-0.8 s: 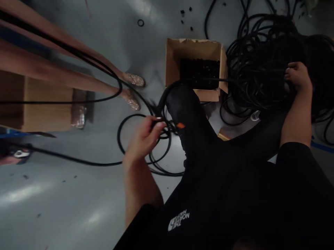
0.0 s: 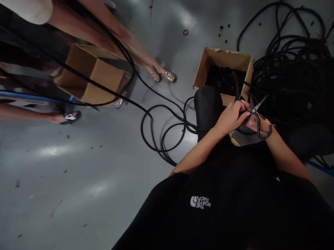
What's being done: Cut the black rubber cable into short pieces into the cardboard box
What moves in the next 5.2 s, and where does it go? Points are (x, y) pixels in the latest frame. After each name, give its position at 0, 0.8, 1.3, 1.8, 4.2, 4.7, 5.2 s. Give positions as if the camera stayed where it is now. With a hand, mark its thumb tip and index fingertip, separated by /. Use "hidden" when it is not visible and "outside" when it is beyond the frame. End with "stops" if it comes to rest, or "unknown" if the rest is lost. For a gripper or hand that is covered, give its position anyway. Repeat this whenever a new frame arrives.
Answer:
black scissors with orange band: (257, 116) (249, 112) (250, 119) (252, 112) outside outside (277, 117)
long black rubber cable: (237, 90) (231, 91) (230, 93) (212, 81) (272, 84) (283, 19) (220, 72)
left hand: (247, 113)/(243, 112) (239, 116)/(234, 115) (238, 117)/(236, 116) unknown
right hand: (247, 122)/(235, 103) (246, 119)/(236, 112) (246, 125)/(235, 110) (249, 104)/(243, 100) outside outside (272, 110)/(271, 104)

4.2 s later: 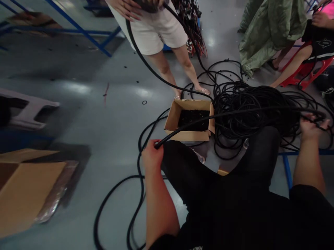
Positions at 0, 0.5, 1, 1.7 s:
black scissors with orange band: (315, 118) (284, 119) (239, 132) (237, 127)
long black rubber cable: (219, 115) (205, 83) (182, 120) (185, 149)
left hand: (159, 144)/(159, 142) (158, 146)/(157, 149) (154, 160)/(153, 163) (149, 176)/(152, 177)
right hand: (327, 108)/(319, 113) (279, 113)/(275, 113) (233, 129)/(231, 125) (229, 129)/(228, 123)

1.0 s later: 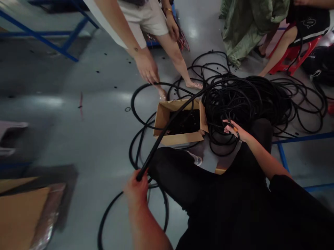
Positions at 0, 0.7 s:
long black rubber cable: (170, 124) (178, 152)
left hand: (145, 171)/(145, 173) (142, 187)/(147, 187)

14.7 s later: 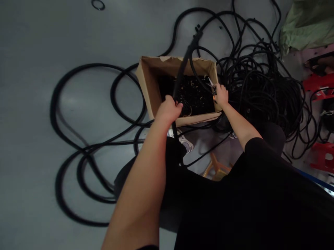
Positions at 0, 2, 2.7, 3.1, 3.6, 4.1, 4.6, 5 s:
black scissors with orange band: (214, 90) (264, 82) (260, 101) (251, 100) (229, 114) (220, 121) stops
long black rubber cable: (178, 83) (201, 138) (212, 130) (209, 112) (207, 107) (208, 118) stops
open cardboard box of black rubber pieces: (181, 90) (142, 71) (209, 107) (204, 103) stops
left hand: (182, 108)/(177, 103) (167, 131)/(174, 132) (203, 129)/(203, 128) (188, 121)/(184, 120) (207, 111)/(207, 113) (210, 120)/(208, 121) (207, 121)/(206, 122) (207, 121)/(206, 123)
right hand: (216, 94)/(214, 88) (264, 70)/(251, 79) (251, 101)/(250, 99) (236, 101)/(237, 100) (218, 118)/(221, 115) (210, 124)/(218, 123) stops

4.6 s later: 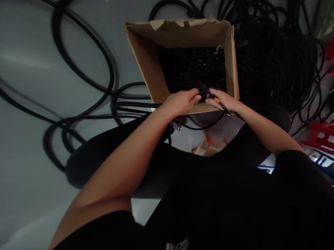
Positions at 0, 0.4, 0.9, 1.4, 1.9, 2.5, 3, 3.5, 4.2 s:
long black rubber cable: (199, 93) (198, 90) (196, 87) (196, 87) (196, 89) (202, 88) (196, 85) (192, 81) (196, 85)
left hand: (195, 95)/(195, 97) (195, 94)/(195, 97) (193, 91)/(192, 88) (197, 89)/(196, 91) (197, 89)/(192, 97) (204, 91)/(203, 95) (198, 88)/(197, 83) (199, 85)/(193, 83) (200, 88)/(198, 83)

